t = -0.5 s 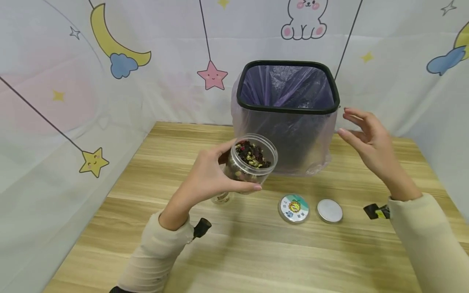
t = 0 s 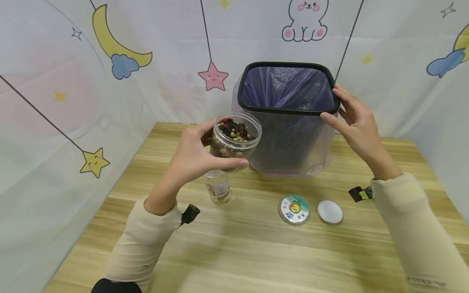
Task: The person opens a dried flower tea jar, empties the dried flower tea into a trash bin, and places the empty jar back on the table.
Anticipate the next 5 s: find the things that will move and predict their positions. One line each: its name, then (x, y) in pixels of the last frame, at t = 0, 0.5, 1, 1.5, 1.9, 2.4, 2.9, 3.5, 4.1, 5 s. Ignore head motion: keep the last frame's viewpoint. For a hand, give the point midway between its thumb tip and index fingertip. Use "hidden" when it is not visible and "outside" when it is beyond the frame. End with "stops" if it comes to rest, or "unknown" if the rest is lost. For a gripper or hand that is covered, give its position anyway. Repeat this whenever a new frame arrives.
wide clear plastic tea jar: (234, 140) (225, 116) (230, 91) (234, 76) (238, 63) (244, 61) (247, 59) (249, 63) stops
left hand: (236, 143) (227, 119) (233, 97) (235, 83) (236, 69) (240, 65) (243, 63) (245, 64) (245, 60) (243, 57)

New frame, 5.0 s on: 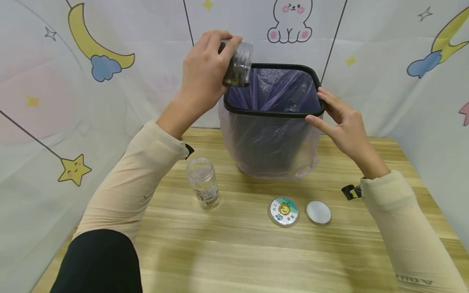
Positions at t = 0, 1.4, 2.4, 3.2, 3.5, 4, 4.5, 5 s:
left hand: (228, 59) (234, 59) (234, 55) stops

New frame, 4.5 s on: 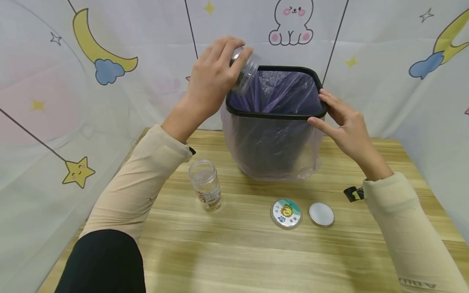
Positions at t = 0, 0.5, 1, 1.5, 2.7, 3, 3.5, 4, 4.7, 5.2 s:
wide clear plastic tea jar: (242, 68) (245, 72) (245, 71) (247, 69) (252, 75) (256, 78) (258, 73) (255, 74) (244, 70) (245, 70)
left hand: (236, 56) (236, 56) (239, 57) (240, 53) (250, 61) (255, 65) (256, 64) (250, 61) (239, 72) (242, 72)

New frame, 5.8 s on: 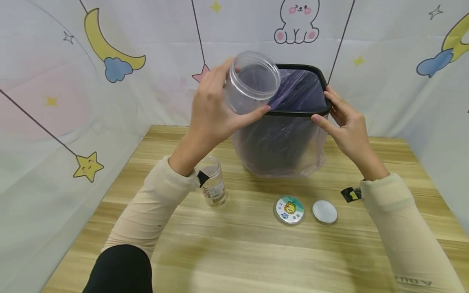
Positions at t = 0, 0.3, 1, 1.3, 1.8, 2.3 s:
wide clear plastic tea jar: (251, 83) (253, 96) (263, 142) (260, 159) (253, 181) (255, 190)
left hand: (249, 85) (251, 97) (261, 142) (258, 161) (251, 180) (252, 188)
right hand: (314, 106) (316, 104) (320, 126) (321, 139) (314, 160) (316, 176)

